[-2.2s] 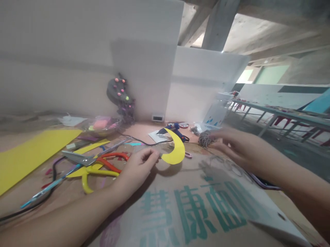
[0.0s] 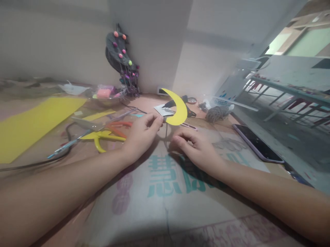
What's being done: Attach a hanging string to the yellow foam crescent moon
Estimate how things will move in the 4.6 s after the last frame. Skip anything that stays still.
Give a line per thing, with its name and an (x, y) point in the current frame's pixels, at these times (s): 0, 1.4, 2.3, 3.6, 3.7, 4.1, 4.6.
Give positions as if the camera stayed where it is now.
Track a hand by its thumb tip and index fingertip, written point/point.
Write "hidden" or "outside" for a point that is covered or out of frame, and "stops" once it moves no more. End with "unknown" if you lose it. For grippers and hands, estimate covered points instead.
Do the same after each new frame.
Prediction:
yellow foam crescent moon: (181, 110) (188, 138) (189, 143) (205, 154) (206, 151) (194, 153) (202, 132)
grey yarn strand: (166, 135) (179, 136) (179, 138) (187, 139) (187, 138) (178, 140) (176, 135)
left hand: (163, 117)/(163, 127) (174, 138)/(171, 146) (173, 143)/(170, 150) (179, 150)/(171, 159) (178, 149)/(171, 156) (172, 138)/(168, 146) (170, 136)/(166, 145)
right hand: (174, 137)/(175, 146) (187, 126)/(185, 131) (186, 133)/(182, 134) (193, 119)/(189, 122) (193, 117)/(189, 120) (185, 129)/(177, 120) (181, 132)/(173, 130)

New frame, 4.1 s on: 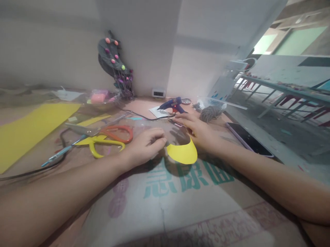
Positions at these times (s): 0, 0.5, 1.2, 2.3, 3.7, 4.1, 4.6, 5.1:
yellow foam crescent moon: (188, 152) (195, 132) (197, 133) (199, 136) (194, 116) (193, 117) (192, 118) (190, 119)
grey yarn strand: (172, 141) (170, 136) (172, 134) stops
left hand: (166, 139)/(163, 147) (164, 137)/(161, 146) (168, 135)/(166, 141) (170, 134)/(166, 142) (169, 136)/(171, 127) (169, 138)/(168, 132) (169, 138)/(168, 136) (170, 134)/(168, 138)
right hand: (179, 130)/(171, 122) (174, 133)/(167, 131) (171, 136)/(170, 137) (172, 134)/(174, 135) (177, 130)/(179, 142) (175, 134)/(178, 145) (175, 134)/(178, 146) (175, 136)/(180, 147)

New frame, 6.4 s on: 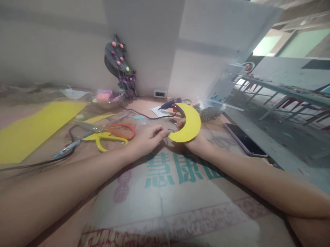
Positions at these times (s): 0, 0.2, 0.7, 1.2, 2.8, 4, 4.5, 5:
yellow foam crescent moon: (192, 124) (194, 128) (193, 129) (193, 131) (199, 131) (199, 132) (196, 128) (193, 124)
grey yarn strand: (172, 130) (173, 132) (172, 134) (172, 135) (175, 139) (175, 137) (175, 134) (171, 128)
left hand: (169, 131)/(164, 139) (170, 133)/(166, 141) (170, 133)/(166, 142) (171, 135)/(165, 143) (171, 139)/(172, 141) (170, 139)/(171, 141) (169, 137)/(168, 140) (166, 129)/(166, 132)
right hand: (174, 134)/(175, 127) (176, 131)/(171, 122) (171, 134)/(171, 136) (172, 132)/(172, 134) (180, 126)/(176, 122) unknown

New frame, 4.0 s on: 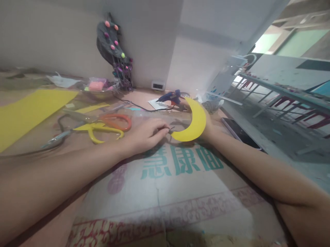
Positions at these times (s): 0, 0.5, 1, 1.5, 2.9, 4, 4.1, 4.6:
yellow foam crescent moon: (198, 123) (195, 119) (192, 116) (198, 134) (197, 132) (198, 130) (198, 130) (196, 126)
grey yarn strand: (173, 128) (173, 125) (169, 120) (171, 122) stops
left hand: (168, 130)/(169, 133) (167, 128)/(166, 132) (164, 120)/(164, 124) stops

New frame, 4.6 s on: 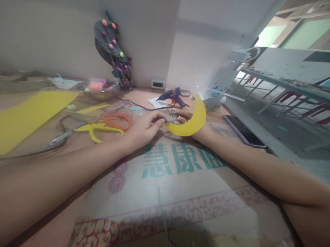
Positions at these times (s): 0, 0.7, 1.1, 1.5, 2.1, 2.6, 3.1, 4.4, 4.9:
yellow foam crescent moon: (196, 123) (196, 125) (196, 127) (195, 127) (193, 131) (191, 132) (185, 128) (182, 102) (183, 104)
grey yarn strand: (170, 121) (169, 121) (170, 124) (171, 125) (174, 123) (180, 121) (177, 128) (171, 120) (170, 119)
left hand: (164, 120)/(165, 123) (165, 122)/(166, 126) (165, 123)/(165, 128) (166, 124)/(164, 130) (166, 127)/(164, 132) (166, 127)/(163, 133) (165, 125)/(163, 130) (158, 114)/(158, 117) (159, 114)/(159, 118)
right hand: (175, 118)/(169, 114) (173, 120)/(168, 121) (173, 120)/(174, 124) (174, 119)/(178, 123) (181, 113)/(180, 115) (202, 102)/(199, 104) unknown

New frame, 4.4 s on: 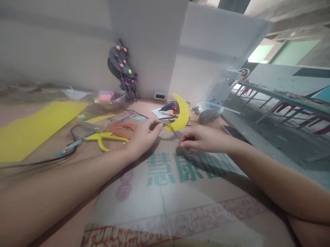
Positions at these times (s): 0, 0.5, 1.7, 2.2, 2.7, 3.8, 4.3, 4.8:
yellow foam crescent moon: (183, 115) (184, 116) (188, 128) (188, 118) (184, 113) (185, 109) (187, 111) (185, 112)
grey yarn strand: (173, 130) (173, 130) (173, 137) (170, 130) (169, 126) (169, 121) stops
dark blue hot glue gun: (170, 107) (170, 107) (170, 107) (184, 106) (200, 104) (205, 127) (197, 130) (196, 131)
left hand: (162, 125)/(162, 128) (163, 125)/(163, 128) (169, 130)/(166, 135) (165, 124)/(164, 129) (163, 124)/(165, 128) stops
right hand: (181, 145)/(182, 149) (176, 143)/(176, 142) (188, 120)/(187, 113) unknown

